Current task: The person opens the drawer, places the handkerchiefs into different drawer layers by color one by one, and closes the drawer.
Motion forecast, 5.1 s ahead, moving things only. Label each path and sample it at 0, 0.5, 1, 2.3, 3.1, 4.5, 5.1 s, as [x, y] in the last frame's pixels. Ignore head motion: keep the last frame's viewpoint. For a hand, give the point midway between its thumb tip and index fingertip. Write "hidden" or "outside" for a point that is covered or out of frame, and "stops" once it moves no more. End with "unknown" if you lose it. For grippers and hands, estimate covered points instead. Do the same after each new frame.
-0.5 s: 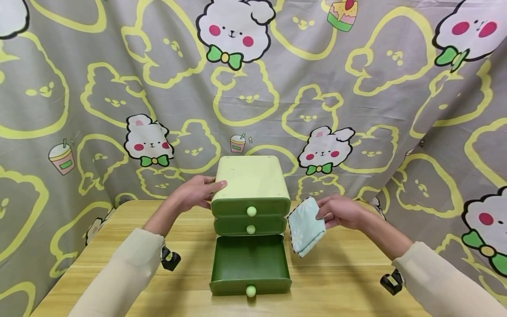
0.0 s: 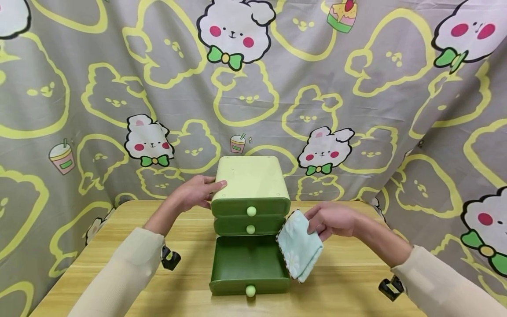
light blue folded handkerchief: [300, 246] [272, 255] [253, 257] [252, 259] [249, 258] [247, 250] [248, 251]
right hand: [306, 235] [281, 244] [261, 246] [267, 258] [268, 263] [262, 254] [269, 256]

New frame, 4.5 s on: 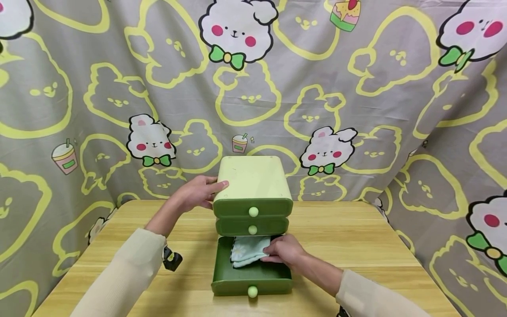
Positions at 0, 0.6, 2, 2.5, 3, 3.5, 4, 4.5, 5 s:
green plastic drawer with round knob: [251, 276] [251, 276] [251, 276] [251, 276] [251, 276] [257, 278] [253, 271] [252, 260] [247, 248]
right hand: [264, 254] [271, 256] [265, 252] [252, 276] [254, 311] [250, 310] [250, 296] [251, 273] [251, 256]

